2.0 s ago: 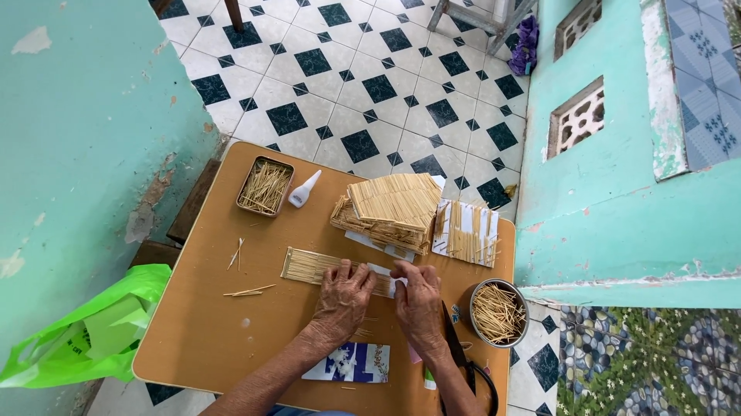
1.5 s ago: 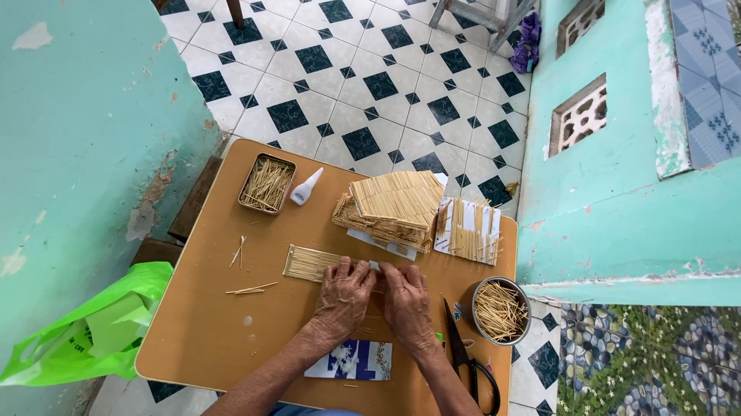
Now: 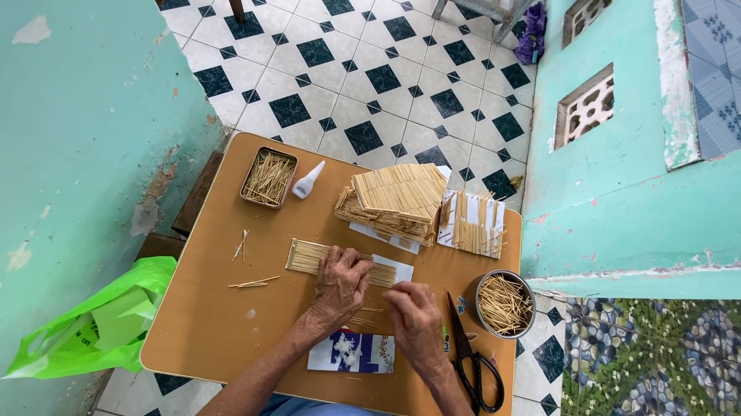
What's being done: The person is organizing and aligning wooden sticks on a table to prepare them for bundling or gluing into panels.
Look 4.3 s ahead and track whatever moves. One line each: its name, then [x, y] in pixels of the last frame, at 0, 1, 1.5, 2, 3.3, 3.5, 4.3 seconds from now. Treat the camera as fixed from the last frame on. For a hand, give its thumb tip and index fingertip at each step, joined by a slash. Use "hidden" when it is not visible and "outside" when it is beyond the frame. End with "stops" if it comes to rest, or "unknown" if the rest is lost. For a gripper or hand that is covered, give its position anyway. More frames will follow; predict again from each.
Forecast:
thin wooden stick: [370, 309] [373, 304] [377, 305] [383, 308] [386, 265] stops
left hand: [366, 270]/[370, 264] [360, 301]/[368, 291] [376, 302]/[374, 301] [374, 304]/[376, 303] [371, 294]/[374, 272] stops
right hand: [388, 301]/[388, 294] [385, 314]/[384, 309] [385, 315]/[383, 307] [387, 311]/[391, 304] [401, 266]/[405, 261] [397, 266]/[401, 262] [396, 266]/[397, 263]

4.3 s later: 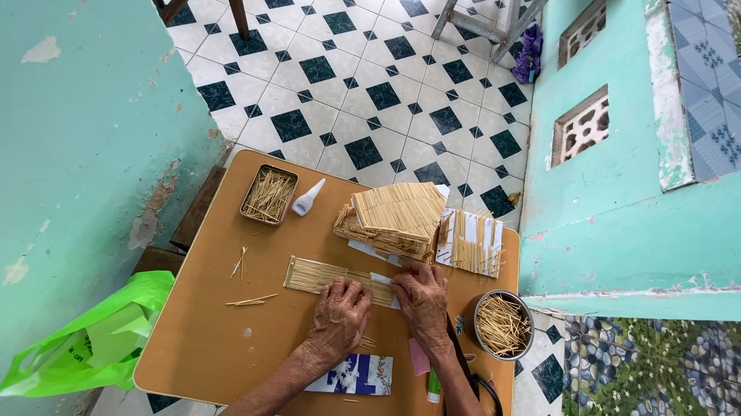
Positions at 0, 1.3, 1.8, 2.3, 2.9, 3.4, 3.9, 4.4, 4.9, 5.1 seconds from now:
left hand: [368, 311]/[369, 290] [368, 301]/[379, 278] [367, 301]/[379, 278] [365, 303]/[378, 279] [362, 296]/[370, 271] [375, 307]/[386, 281] stops
right hand: [394, 284]/[395, 282] [390, 284]/[393, 282] [402, 293]/[404, 270] [399, 295]/[395, 274] [395, 300]/[397, 276] [397, 295]/[402, 273] [403, 295]/[408, 274] [400, 294]/[406, 273] [393, 294]/[394, 275] [393, 295]/[394, 276]

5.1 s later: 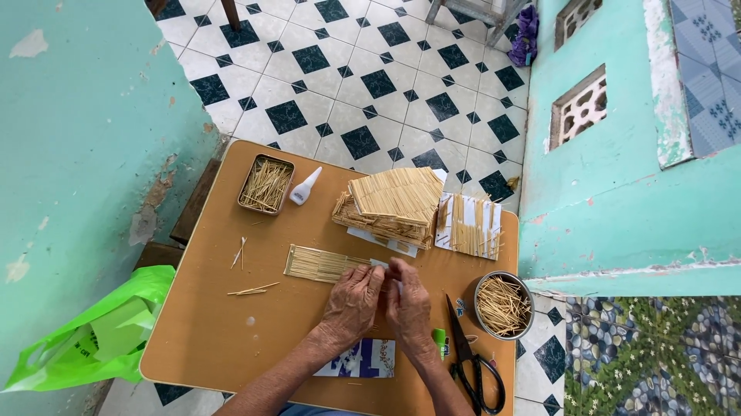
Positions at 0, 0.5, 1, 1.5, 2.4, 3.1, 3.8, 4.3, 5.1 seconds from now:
left hand: [377, 290]/[383, 268] [369, 284]/[376, 256] [370, 287]/[381, 263] [361, 288]/[376, 259] [348, 309]/[363, 299] [345, 313]/[362, 306] [364, 322]/[370, 311] [361, 311]/[366, 311] [361, 318]/[365, 314]
right hand: [393, 278]/[393, 260] [396, 277]/[395, 262] [400, 278]/[397, 265] [406, 278]/[402, 267] [386, 329]/[371, 317] [376, 328]/[370, 318] [381, 323]/[376, 317] [383, 320]/[381, 314] [389, 331]/[375, 320]

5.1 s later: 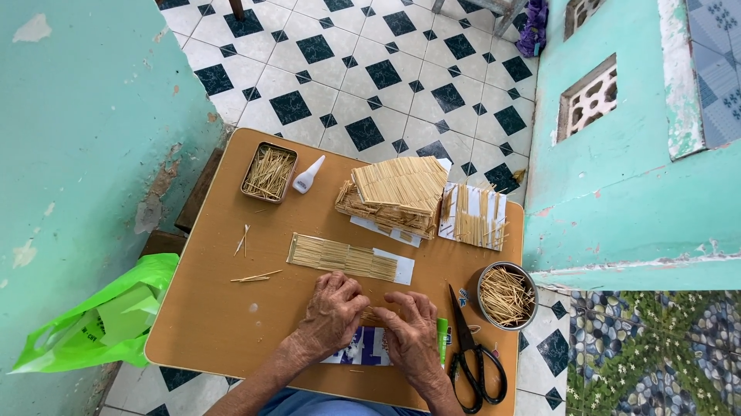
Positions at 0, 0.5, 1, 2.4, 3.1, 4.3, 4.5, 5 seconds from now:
thin wooden stick: [369, 312] [371, 313] [375, 310] [391, 257] [385, 259] hidden hidden hidden
left hand: [362, 308]/[366, 303] [367, 303]/[369, 303] [363, 300]/[365, 301] [367, 287]/[382, 264] [364, 286]/[380, 264] [372, 277]/[384, 259] [370, 277]/[382, 259] [366, 275]/[376, 256]
right hand: [390, 321]/[376, 310] [393, 324]/[378, 311] [392, 315]/[385, 304] [411, 261]/[407, 256] [397, 256]/[397, 253] [401, 260]/[398, 253] [413, 260]/[408, 251] [386, 276]/[385, 253]

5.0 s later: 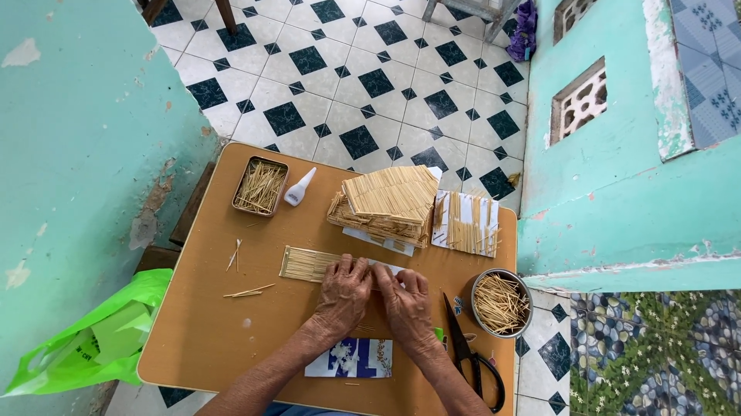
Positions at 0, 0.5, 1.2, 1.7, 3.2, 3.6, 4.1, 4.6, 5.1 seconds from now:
green tube-shaped craft tool: [439, 336] hidden hidden hidden [436, 344] [443, 321] [382, 261] [385, 262] [369, 264]
left hand: [360, 286]/[369, 266] [370, 298]/[385, 267] [373, 293]/[384, 270] [373, 294]/[385, 269] [366, 284]/[383, 265] [366, 286]/[381, 265] [369, 282]/[380, 260] [352, 286]/[364, 276] [355, 287]/[365, 274]
right hand: [379, 286]/[377, 264] [406, 280]/[407, 254] [406, 280]/[399, 254] [397, 281]/[392, 256] [425, 360]/[449, 347] [426, 328]/[442, 316] [389, 272]/[394, 262] [388, 268]/[392, 259] [374, 267]/[378, 255]

